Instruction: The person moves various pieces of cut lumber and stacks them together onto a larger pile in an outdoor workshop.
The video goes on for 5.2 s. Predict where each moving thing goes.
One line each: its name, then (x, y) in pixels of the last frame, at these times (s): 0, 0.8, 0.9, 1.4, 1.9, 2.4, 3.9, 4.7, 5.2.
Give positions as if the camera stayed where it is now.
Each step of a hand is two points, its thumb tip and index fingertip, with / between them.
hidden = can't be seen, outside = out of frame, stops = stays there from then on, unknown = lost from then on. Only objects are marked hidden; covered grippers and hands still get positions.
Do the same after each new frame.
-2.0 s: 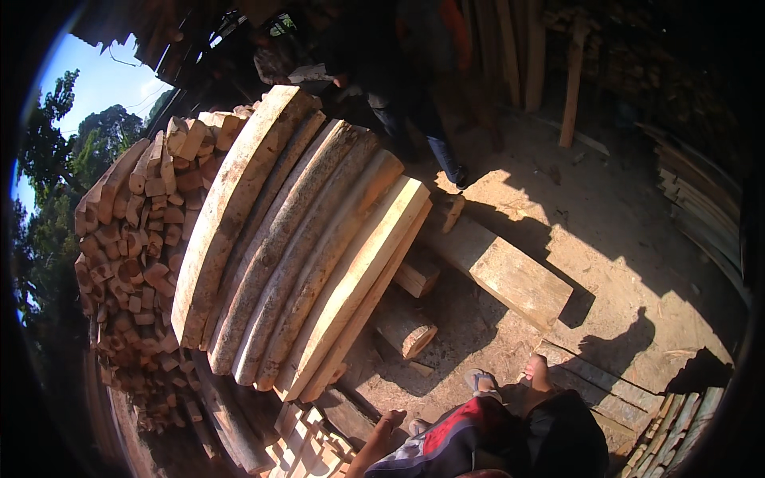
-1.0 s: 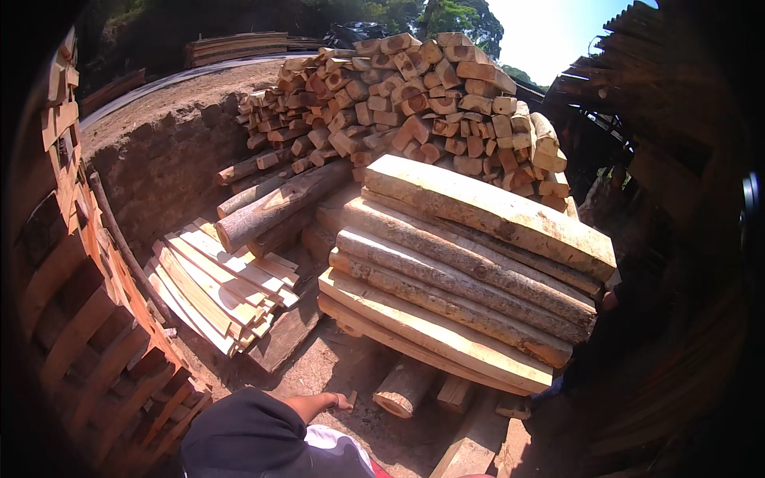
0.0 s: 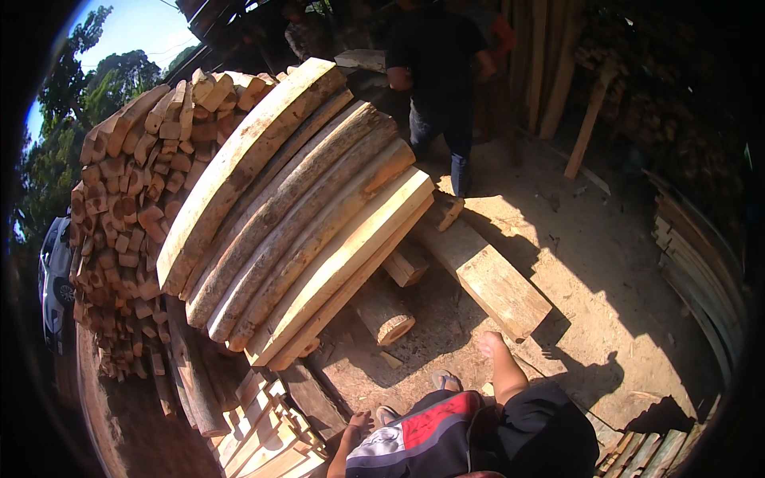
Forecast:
pale wooden plank with a knot: hidden (502, 49) (502, 49) (458, 150) (288, 346) (312, 340) (207, 456) (207, 444) hidden
left hand: (370, 412)/(370, 415) (363, 416)/(366, 421) (361, 417)/(366, 423) (383, 321)/(389, 315) (270, 358)/(267, 359) (191, 428)/(189, 427) outside (341, 403)/(359, 405) (355, 333)/(368, 334)
right hand: (483, 331)/(480, 336) (537, 144)/(529, 153) (538, 121)/(528, 133) (485, 131)/(477, 138) (352, 309)/(344, 308) (427, 297)/(414, 302) (287, 405)/(293, 402) (283, 338)/(282, 332) (505, 342)/(503, 345)

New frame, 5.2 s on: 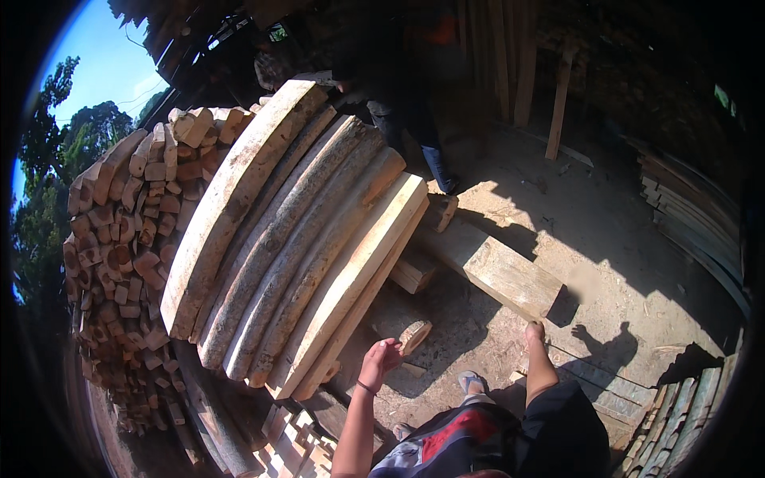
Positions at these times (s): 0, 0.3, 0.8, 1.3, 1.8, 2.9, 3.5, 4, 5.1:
wooden plank with dark streaks: hidden hidden hidden hidden hidden (420, 70) (437, 209) (331, 303) outside
left hand: (370, 353)/(382, 352) (382, 411)/(380, 416) (419, 350)/(415, 353) (418, 387)/(414, 390) (399, 396)/(397, 399) (376, 421)/(379, 424) (437, 351)/(411, 334) (239, 407)/(232, 381) outside
right hand: (510, 326)/(509, 330) (514, 361)/(515, 365) (511, 359)/(512, 361) (525, 390)/(524, 391) (491, 342)/(491, 343) (477, 151)/(476, 162) (429, 234)/(429, 231) (468, 200)/(442, 197) (388, 364)/(395, 365)

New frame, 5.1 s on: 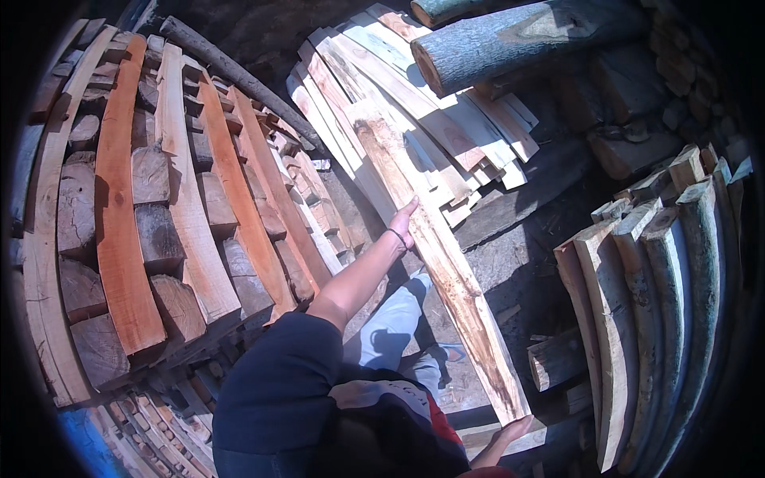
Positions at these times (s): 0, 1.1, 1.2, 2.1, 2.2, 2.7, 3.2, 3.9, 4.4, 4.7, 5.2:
wooden plank with dark streaks: (440, 251) (411, 99) stops
left hand: (415, 196)/(426, 200) (476, 393)/(477, 379) (471, 394)/(468, 382) (495, 390)/(491, 375) (498, 377)/(494, 363) (490, 366)/(485, 358) (486, 346)/(476, 340) (486, 359)/(476, 354) (483, 351)/(473, 349) (483, 367)/(474, 364) outside
right hand: (533, 416)/(527, 408) (563, 441)/(571, 416) (563, 457)/(572, 434) (474, 428)/(473, 423) (469, 432)/(468, 427) (467, 433)/(467, 428) (481, 440)/(481, 434) outside outside outside outside

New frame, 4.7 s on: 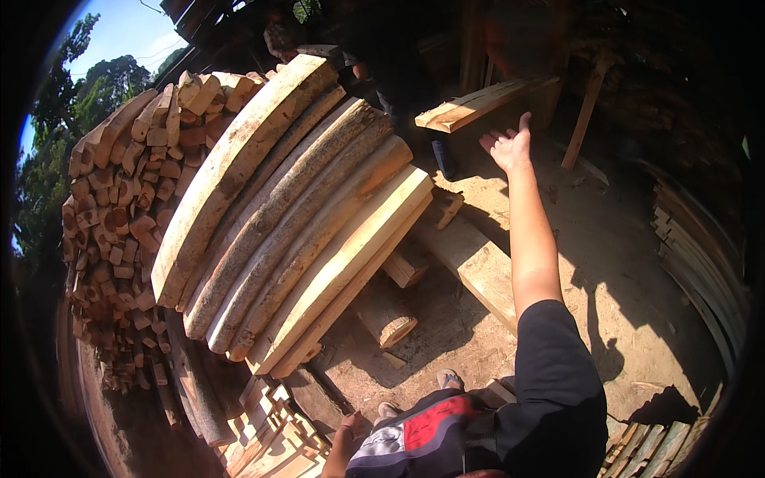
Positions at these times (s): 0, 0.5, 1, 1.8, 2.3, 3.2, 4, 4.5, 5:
tan rough-edged wooden plank: (490, 100) (438, 218) (311, 350) (300, 437) (281, 436) (227, 426) (207, 452) stops
left hand: (361, 407)/(364, 414) (346, 305)/(338, 302) (269, 448)/(267, 419) (320, 442)/(324, 437) (267, 459)/(270, 458) (274, 445)/(268, 450) (276, 443)/(270, 448) (309, 469)/(321, 477) (315, 458)/(327, 462)
right hand: (529, 114)/(508, 128) (423, 245)/(435, 229) (432, 283)/(428, 279) (391, 342)/(402, 331) (340, 404)/(344, 400) (274, 374)/(277, 371) (273, 396)/(277, 382) (302, 439)/(312, 440) (290, 442)/(303, 443)

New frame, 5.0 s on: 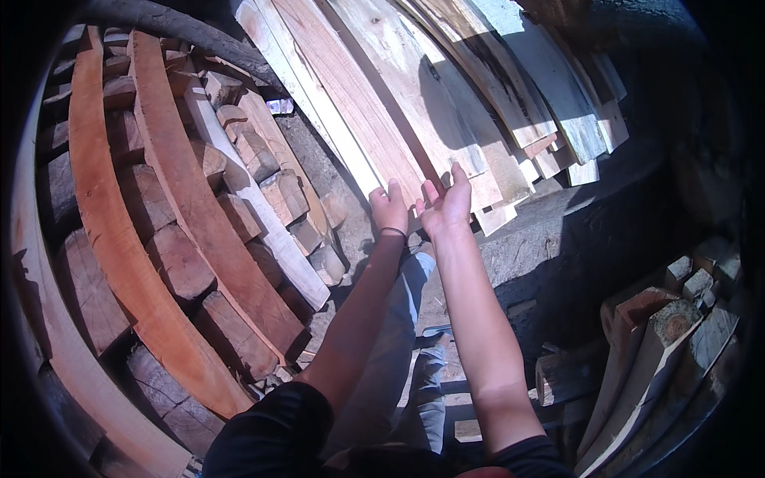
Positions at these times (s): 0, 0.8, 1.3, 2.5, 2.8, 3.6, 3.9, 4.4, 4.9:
tan wooden plank with pale edge: hidden hidden outside (532, 470) (487, 443) (426, 354) (398, 276) (349, 198) (319, 105)
left hand: (396, 180)/(383, 191) (488, 336)/(489, 310) outside (535, 471)/(536, 454) (489, 452)/(489, 437) (411, 304)/(417, 289) (366, 242)/(370, 228) (311, 154)/(315, 153) (286, 140)/(276, 141)
right hand: (458, 167)/(446, 176) (506, 330)/(483, 322) (539, 464)/(546, 449) (527, 475)/(534, 459) (518, 446)/(519, 433) outside/(551, 472) (543, 438)/(544, 425) (479, 382)/(484, 370) (397, 291)/(429, 280)

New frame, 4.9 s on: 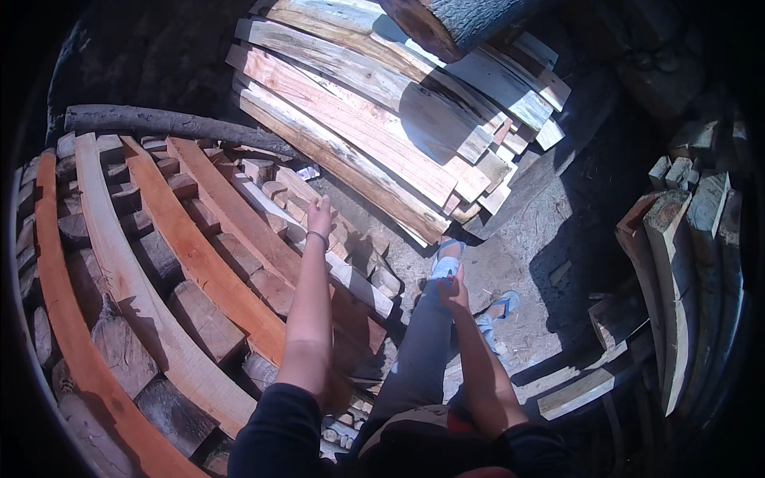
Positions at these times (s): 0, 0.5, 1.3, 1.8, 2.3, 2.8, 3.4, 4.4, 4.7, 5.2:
mottled wooden plank: hidden hidden hidden hidden hidden outside outside outside (379, 333) (401, 175)
left hand: (329, 194)/(320, 197) (553, 361)/(557, 335) (569, 355)/(561, 348) (544, 342)/(535, 337) (540, 331)/(533, 327) (565, 414)/(577, 393) outside (542, 410)/(569, 379) (457, 292)/(475, 281) (423, 184)/(434, 191)
right hand: (442, 279)/(465, 266) (577, 330)/(557, 313) (547, 402)/(545, 396) (581, 410)/(577, 402) (621, 477)/(619, 477) (634, 448)/(636, 440) (634, 439)/(637, 426) (587, 439)/(612, 423) (606, 387)/(622, 381) (601, 341)/(594, 334)

